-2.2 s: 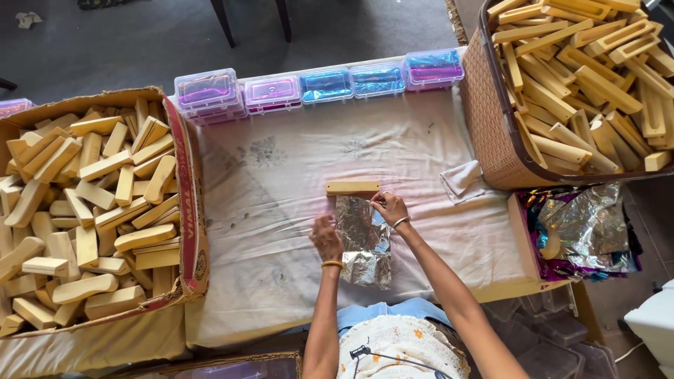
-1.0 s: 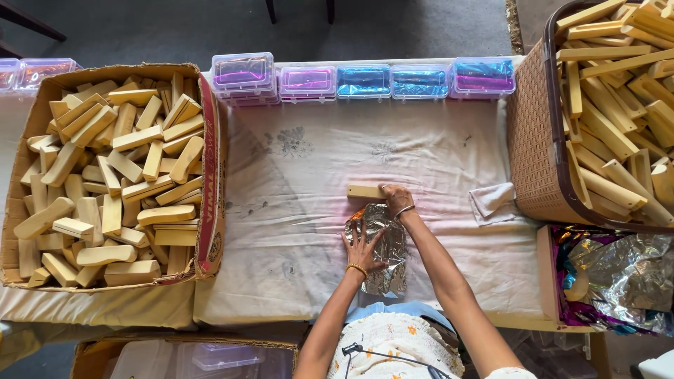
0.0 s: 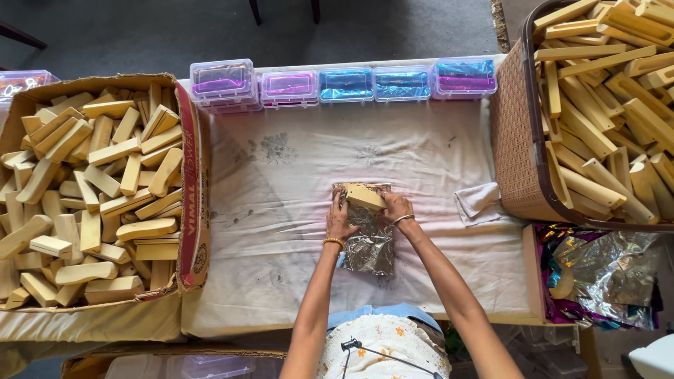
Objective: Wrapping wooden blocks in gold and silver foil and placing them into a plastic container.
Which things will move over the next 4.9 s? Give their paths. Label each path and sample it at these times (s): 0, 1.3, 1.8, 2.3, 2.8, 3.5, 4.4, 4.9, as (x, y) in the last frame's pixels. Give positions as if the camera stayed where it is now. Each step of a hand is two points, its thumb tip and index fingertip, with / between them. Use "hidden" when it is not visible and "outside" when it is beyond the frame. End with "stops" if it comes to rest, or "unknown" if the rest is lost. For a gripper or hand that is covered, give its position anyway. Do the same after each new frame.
gold and silver foil sheet: (366, 232) (369, 229) (370, 233) (371, 231) (371, 222) (369, 216) (372, 222) (372, 233)
left hand: (363, 228)/(348, 198) (363, 234)/(347, 207) (363, 233)/(342, 210) (358, 218)/(357, 191) (348, 205)/(354, 201) stops
right hand: (384, 209)/(383, 196) (364, 193)/(366, 179) (366, 208)/(367, 194) (367, 213)/(365, 190) (390, 209)/(407, 192) (388, 209)/(397, 194) (388, 218)/(383, 216) (371, 201)/(376, 191)

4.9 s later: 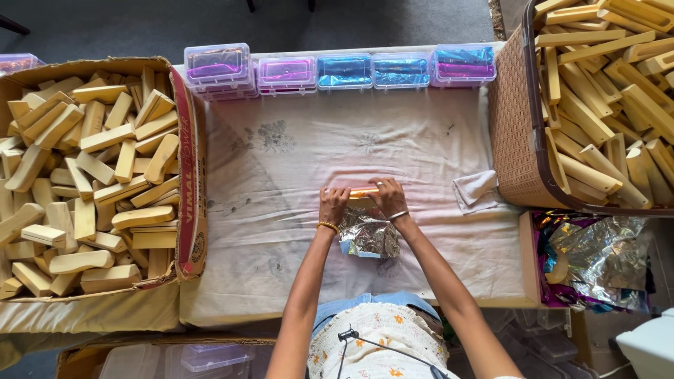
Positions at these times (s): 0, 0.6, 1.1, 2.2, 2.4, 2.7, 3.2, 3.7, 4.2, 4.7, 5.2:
left hand: (345, 195)/(349, 187) (343, 209)/(344, 182) (342, 207)/(347, 180) (339, 205)/(337, 181) (349, 207)/(355, 182) (342, 197)/(351, 181) (336, 202)/(307, 180) (350, 228)/(312, 203) (336, 224)/(353, 201) stops
right hand: (366, 191)/(371, 181) (366, 206)/(367, 194) (369, 204)/(363, 186) (369, 204)/(366, 189) (369, 203)/(366, 189) (361, 205)/(366, 189) (365, 204)/(369, 186) (374, 203)/(368, 187) (370, 202)/(366, 190) (363, 201)/(366, 192) (368, 211)/(364, 194)

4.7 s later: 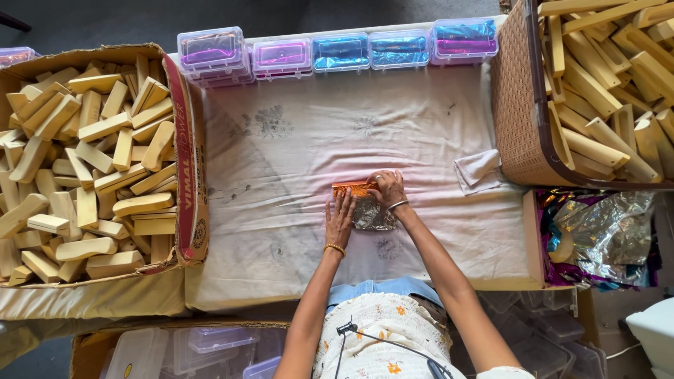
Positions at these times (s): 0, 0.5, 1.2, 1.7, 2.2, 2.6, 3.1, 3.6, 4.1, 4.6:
wooden block: (358, 189) (360, 194) (357, 196) (363, 190) (365, 194) (366, 195) (364, 201) (375, 182) (388, 142) (394, 157)
gold and silver foil sheet: (366, 207) (365, 207) (362, 205) (362, 195) (363, 195) (366, 195) (364, 201) (375, 182) (388, 142) (394, 157)
left hand: (343, 215)/(356, 193) (341, 214)/(354, 192) (345, 218)/(353, 200) (344, 221)/(349, 206) (345, 222)/(355, 197) (347, 225)/(354, 206) (355, 220)/(364, 198) (356, 230)/(348, 206) (356, 239)/(350, 210) (347, 231)/(350, 207)
right hand: (367, 190)/(370, 180) (372, 199)/(368, 182) (364, 202)/(368, 191) (374, 194)/(369, 180) (376, 195)/(371, 184) (375, 202)/(374, 188) (376, 204)/(372, 195) (386, 195)/(383, 188) (388, 158)/(395, 145) (397, 195)/(402, 179)

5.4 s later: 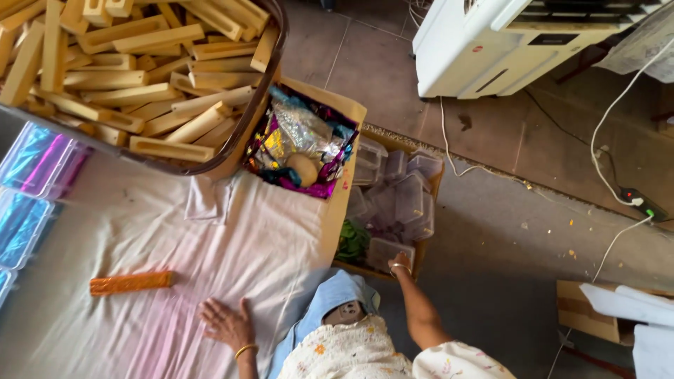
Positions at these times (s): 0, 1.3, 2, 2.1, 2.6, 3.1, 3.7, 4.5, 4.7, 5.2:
wooden block: (132, 282) (132, 282) (132, 282) (132, 282) (132, 282) (132, 282) (132, 282) (186, 275) (182, 279) (176, 286)
gold and silver foil sheet: (132, 282) (132, 282) (132, 282) (132, 282) (132, 282) (132, 282) (132, 282) (186, 275) (182, 279) (176, 286)
clear hinged plastic container: (388, 255) (459, 112) (165, 372) outside (186, 338) (186, 356) (180, 350) (180, 329) (178, 338) (177, 339)
left hand: (245, 300)/(207, 300) (275, 302)/(247, 305) outside/(172, 363) outside/(166, 375) outside/(159, 374) outside outside/(155, 376) (185, 362)/(189, 367) (199, 355)/outside outside
right hand: (385, 240)/(396, 226) (408, 196)/(427, 169) outside outside (205, 358)/(185, 336) (198, 376)/(187, 358) (166, 352)/(169, 341) (204, 271)/(209, 250) (203, 275)/(206, 259) (198, 285)/(200, 266)

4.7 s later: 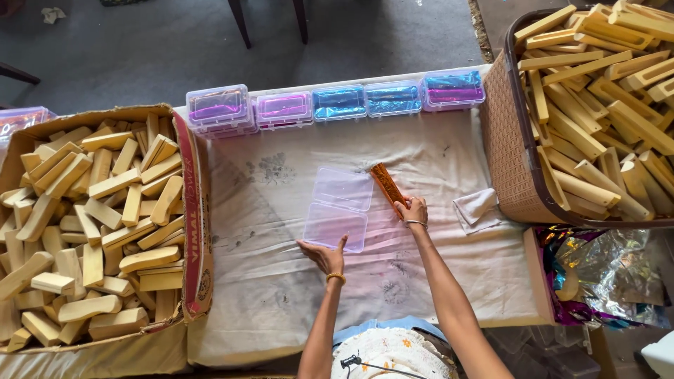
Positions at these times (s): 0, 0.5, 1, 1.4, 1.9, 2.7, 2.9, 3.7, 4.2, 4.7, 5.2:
wooden block: (390, 189) (388, 190) (385, 213) (366, 217) (367, 215) (365, 211) (364, 209) (361, 215) (360, 215) (360, 212) (360, 210)
gold and silver foil sheet: (390, 189) (388, 190) (385, 213) (366, 217) (367, 215) (365, 211) (364, 209) (361, 215) (360, 215) (360, 212) (360, 210)
clear hinged plastic container: (338, 210) (340, 209) (366, 207) (367, 205) (365, 206) stops
left hand: (346, 234)/(298, 240) (320, 235)/(300, 229) (346, 234)/(326, 224) (350, 236)/(330, 228) (349, 236)/(328, 231) (363, 225)/(365, 207) (370, 220)/(375, 205) (365, 217)/(371, 205) (366, 218)/(369, 205) (368, 230)/(364, 227) (366, 231)/(365, 229)
right hand: (395, 202)/(404, 197) (390, 203)/(402, 196) (399, 214)/(399, 210) (377, 217)/(377, 215) (379, 214)/(381, 210) (373, 216)/(394, 203) (374, 216)/(394, 201) (380, 226)/(379, 208) (380, 226)/(382, 213) (385, 218)/(382, 202) (386, 213)/(384, 201)

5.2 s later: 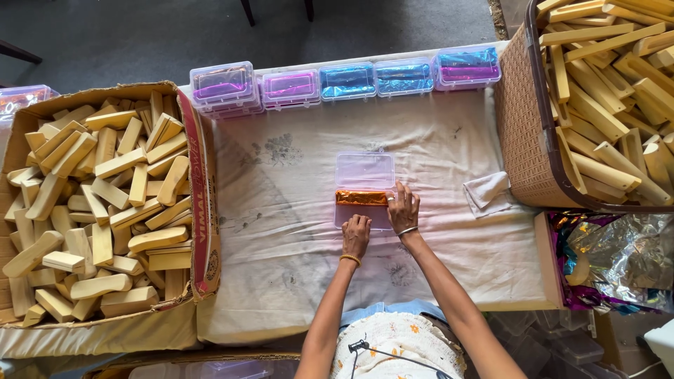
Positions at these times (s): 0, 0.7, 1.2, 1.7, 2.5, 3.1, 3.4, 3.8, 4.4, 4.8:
wooden block: (364, 198) (366, 197) (394, 139) stops
gold and silver foil sheet: (364, 198) (366, 197) (394, 139) stops
clear hinged plastic container: (365, 191) (365, 191) (376, 176) (394, 135) stops
grooved wooden block: hidden hidden hidden hidden hidden hidden (590, 125) (586, 122) (639, 122) (371, 219)
wooden block: hidden hidden hidden hidden hidden hidden (621, 131) (620, 134) (651, 127) (397, 224)
left hand: (371, 220)/(369, 218) (361, 214)/(346, 196) (361, 236)/(335, 215) (361, 234)/(341, 214) (370, 233)/(344, 219) (372, 236)/(350, 222) (373, 234)/(351, 220) (371, 235)/(350, 221) (371, 240)/(350, 225) (354, 226)/(349, 212)
right hand: (391, 202)/(389, 190) (378, 200)/(399, 184) (406, 192)/(410, 186) (417, 189)/(433, 175) (550, 158)/(576, 131) (594, 137)/(612, 124) (583, 138)/(607, 128) (587, 133)/(608, 102) (623, 133)/(646, 125) (401, 224)/(406, 216)

